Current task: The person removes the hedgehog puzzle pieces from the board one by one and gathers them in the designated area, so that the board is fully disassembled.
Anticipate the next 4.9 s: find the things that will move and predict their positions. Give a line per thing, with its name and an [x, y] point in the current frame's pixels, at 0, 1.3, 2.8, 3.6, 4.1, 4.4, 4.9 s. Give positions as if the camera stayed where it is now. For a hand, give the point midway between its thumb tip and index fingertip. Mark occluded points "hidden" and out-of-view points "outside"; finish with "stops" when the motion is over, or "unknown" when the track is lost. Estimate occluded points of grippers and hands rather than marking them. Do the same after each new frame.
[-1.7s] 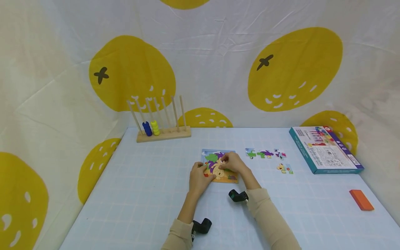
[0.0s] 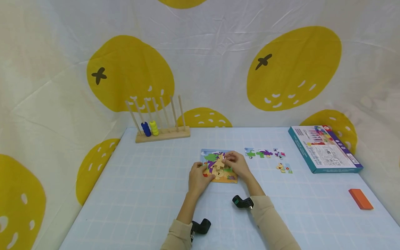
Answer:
hedgehog face and body puzzle piece: [219, 163] [267, 163] stops
right hand: [223, 160] [272, 158] [267, 164] [267, 164] [267, 163] [263, 159] [236, 158]

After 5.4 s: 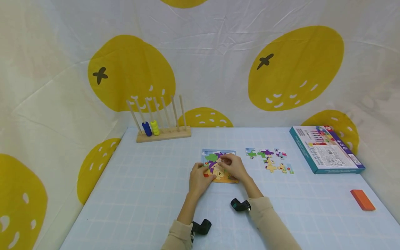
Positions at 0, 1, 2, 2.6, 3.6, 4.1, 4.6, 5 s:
purple spines and grass puzzle piece: [209, 165] [209, 165] [210, 165] [210, 164] [210, 164] [214, 163] [239, 162] [250, 165]
right hand: [219, 161] [211, 165] [210, 165] [211, 164] [209, 165] [216, 161] [241, 161] [252, 165]

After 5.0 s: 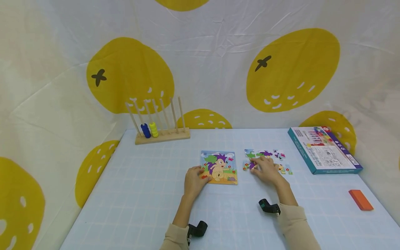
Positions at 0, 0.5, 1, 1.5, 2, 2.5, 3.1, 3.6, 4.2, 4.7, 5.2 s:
right hand: [251, 166] [254, 167] [256, 166] [255, 165] [255, 165] [255, 164] [256, 164] [253, 161] [223, 176] stops

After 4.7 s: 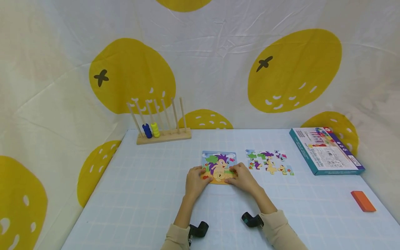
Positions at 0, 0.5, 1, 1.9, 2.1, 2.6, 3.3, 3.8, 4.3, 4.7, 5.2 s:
grass and rock corner puzzle piece: [231, 176] [230, 176] [230, 176] [231, 174] [232, 174] [260, 177] [299, 185] [297, 189] stops
left hand: [209, 176] [210, 175] [217, 174] [219, 178] stops
right hand: [227, 177] [227, 176] [228, 176] [230, 174] [232, 171] [260, 174] [303, 185] [296, 190] stops

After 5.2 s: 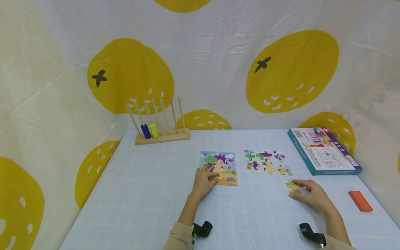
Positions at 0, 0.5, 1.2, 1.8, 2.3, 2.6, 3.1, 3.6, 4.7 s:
right hand: [293, 189] [293, 188] [293, 187] [293, 187] [292, 187] [291, 187] [291, 187] [294, 185] [229, 170]

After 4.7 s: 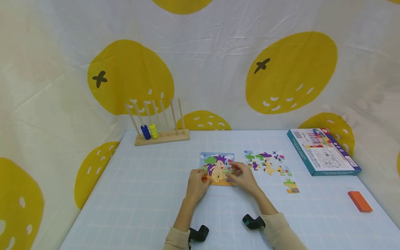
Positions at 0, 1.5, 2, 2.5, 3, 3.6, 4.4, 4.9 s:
hedgehog belly edge puzzle piece: [218, 178] [217, 177] [218, 177] [227, 176] [260, 175] [275, 181] stops
right hand: [228, 171] [217, 178] [216, 180] [226, 178] [259, 178] [277, 185] [276, 188] [274, 187]

